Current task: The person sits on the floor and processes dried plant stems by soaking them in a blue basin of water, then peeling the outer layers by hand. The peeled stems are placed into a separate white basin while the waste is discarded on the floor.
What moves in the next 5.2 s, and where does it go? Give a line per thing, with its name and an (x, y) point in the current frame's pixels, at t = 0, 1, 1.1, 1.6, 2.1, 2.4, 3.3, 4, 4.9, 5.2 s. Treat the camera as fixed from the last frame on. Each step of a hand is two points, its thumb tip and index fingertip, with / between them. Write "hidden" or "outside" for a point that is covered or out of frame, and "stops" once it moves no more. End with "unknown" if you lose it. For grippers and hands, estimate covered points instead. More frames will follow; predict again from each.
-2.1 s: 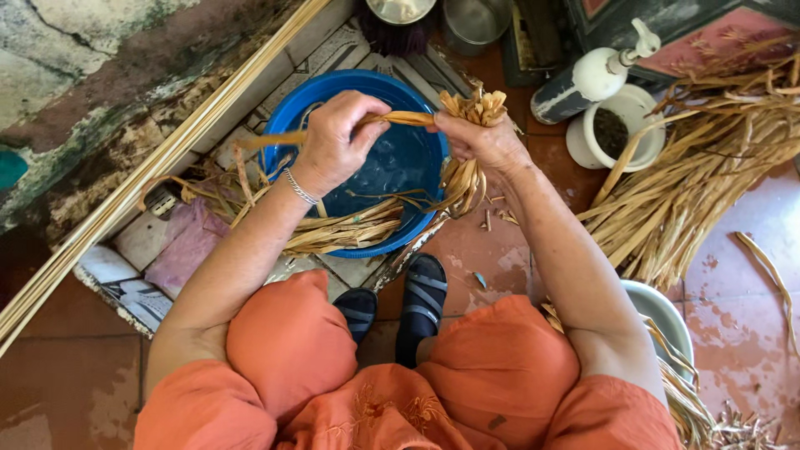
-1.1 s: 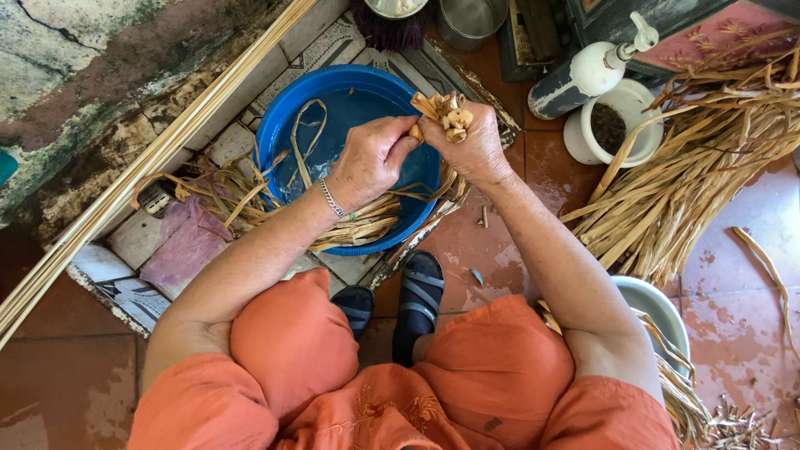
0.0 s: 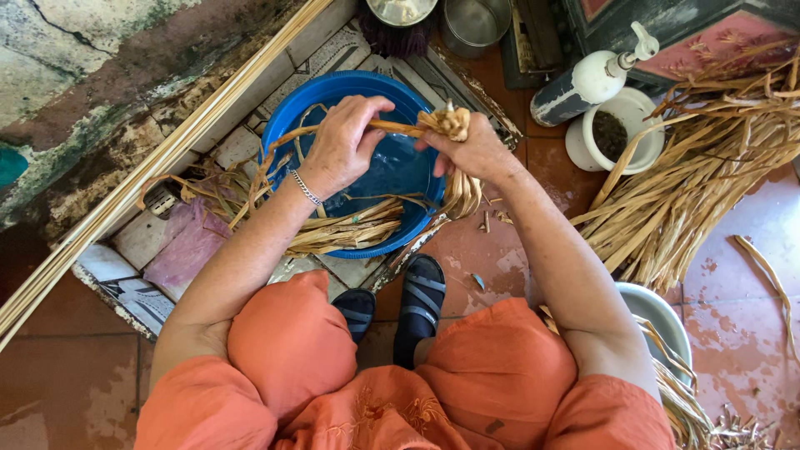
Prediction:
bundle of dried plant stems: (458, 150) (458, 151) (458, 150) (445, 142) (432, 142) (479, 138) (454, 133) (502, 129) (580, 177) (584, 183)
single dried plant stem: (394, 126) (400, 129) (400, 131) (415, 130) (404, 129) (384, 92) (437, 112) (466, 146) (503, 198) (509, 209)
left hand: (383, 134)/(388, 112) (388, 131)/(383, 123) (391, 134)/(386, 129) (410, 147)/(411, 137) (400, 138)/(399, 135) (372, 110)/(370, 104) (434, 114)/(437, 120) (437, 160)/(436, 178) (413, 215)/(402, 229) (397, 224)/(385, 239)
right hand: (424, 136)/(420, 125) (425, 142)/(430, 147) (425, 142)/(427, 140) (423, 143)/(427, 137) (416, 138)/(418, 129) (471, 70)/(476, 51) (458, 76)/(446, 81) (556, 65)/(548, 68) (697, 164)/(684, 162) (730, 180)/(711, 174)

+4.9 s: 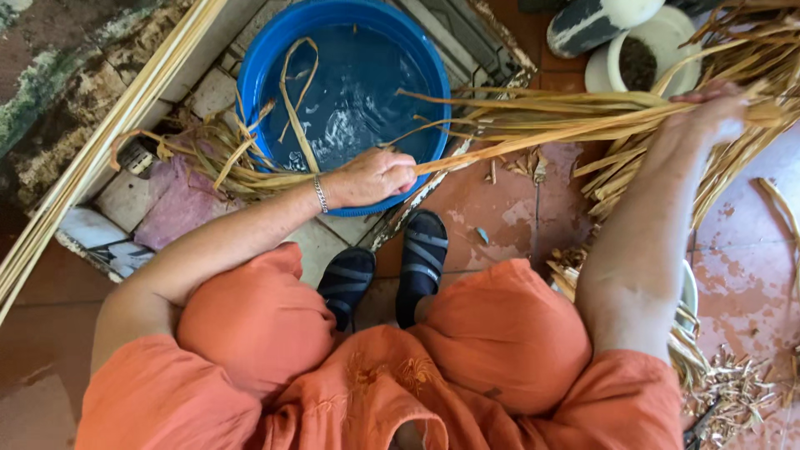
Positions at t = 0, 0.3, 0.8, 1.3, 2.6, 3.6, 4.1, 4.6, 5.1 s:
bundle of dried plant stems: (600, 115) (604, 122) (616, 92) (512, 79) (468, 86) (525, 97) (573, 123) (596, 139) (596, 122)
single dried plant stem: (512, 146) (519, 159) (475, 102) hidden hidden hidden hidden hidden hidden
single dried plant stem: hidden hidden hidden (375, 148) (407, 127) (484, 114) (508, 149) (509, 172) (498, 90)
left hand: (411, 176)/(399, 191) (392, 186)/(380, 203) (333, 133)/(338, 118) (364, 167)/(362, 172) (449, 54)/(456, 81) (457, 128)/(454, 152) (436, 177)/(429, 196) (412, 197)/(401, 218) (329, 122)/(340, 97)
right hand: (742, 95)/(727, 94) (778, 112)/(757, 106) (754, 43)/(740, 48) (545, 5)/(539, 14) (475, 3)/(463, 19) (603, 23)/(604, 18) (677, 87)/(678, 82) (720, 123)/(710, 119) (708, 81)/(714, 78)

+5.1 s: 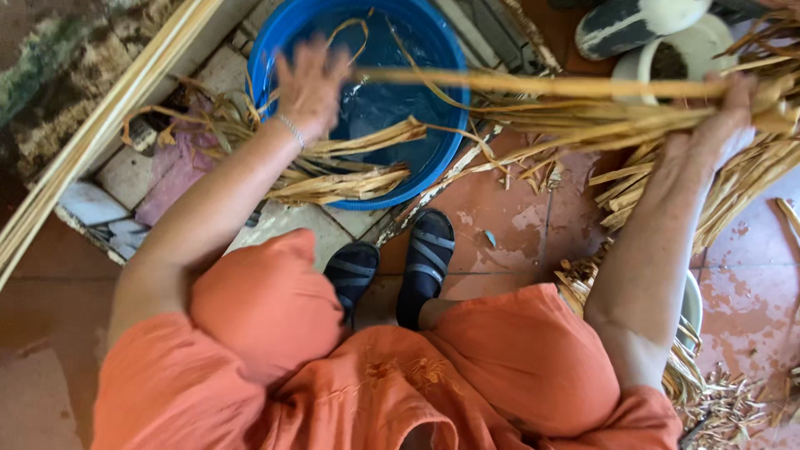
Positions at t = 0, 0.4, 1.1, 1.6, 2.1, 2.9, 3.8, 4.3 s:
bundle of dried plant stems: (612, 122) (498, 110) (486, 113) (486, 107) (467, 106) (529, 98) (560, 132) (499, 116)
single dried plant stem: (369, 141) (377, 148) (407, 63) (416, 91) (428, 127) (491, 124) (494, 164) hidden
left hand: (336, 109)/(348, 83) (367, 160)/(371, 147) (389, 90)/(397, 84) (405, 68)/(400, 40) (453, 66)/(450, 90) (464, 128)/(458, 151) (412, 185)/(406, 184) (364, 135)/(365, 130)
right hand: (734, 86)/(740, 84) (497, 72)/(498, 83) (480, 50)/(475, 44) (473, 59)/(474, 48) (464, 49)/(451, 46) (606, 37)/(596, 36) (679, 131)/(670, 124) (537, 70)/(542, 67)

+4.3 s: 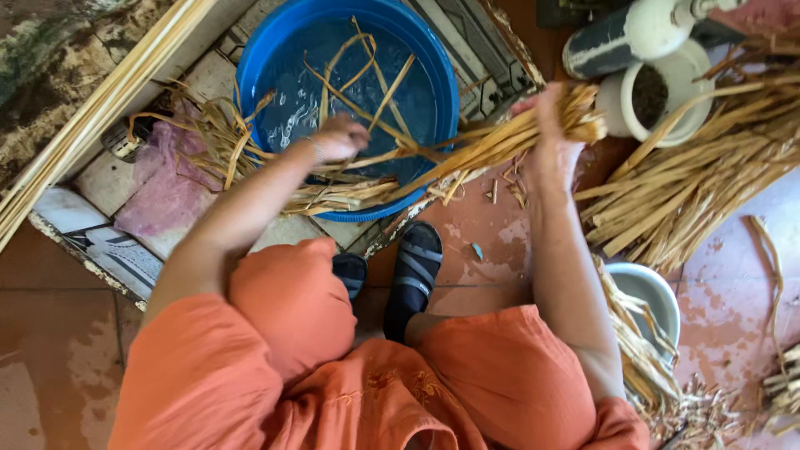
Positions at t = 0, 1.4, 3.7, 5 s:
bundle of dried plant stems: (506, 138) (509, 118) (440, 40) (345, 158)
left hand: (366, 145)/(367, 139) (436, 142)/(441, 108) (457, 143)/(476, 70) (332, 192)/(328, 172)
right hand: (547, 94)/(552, 91) (544, 67)/(542, 51) outside (377, 161)/(377, 147)

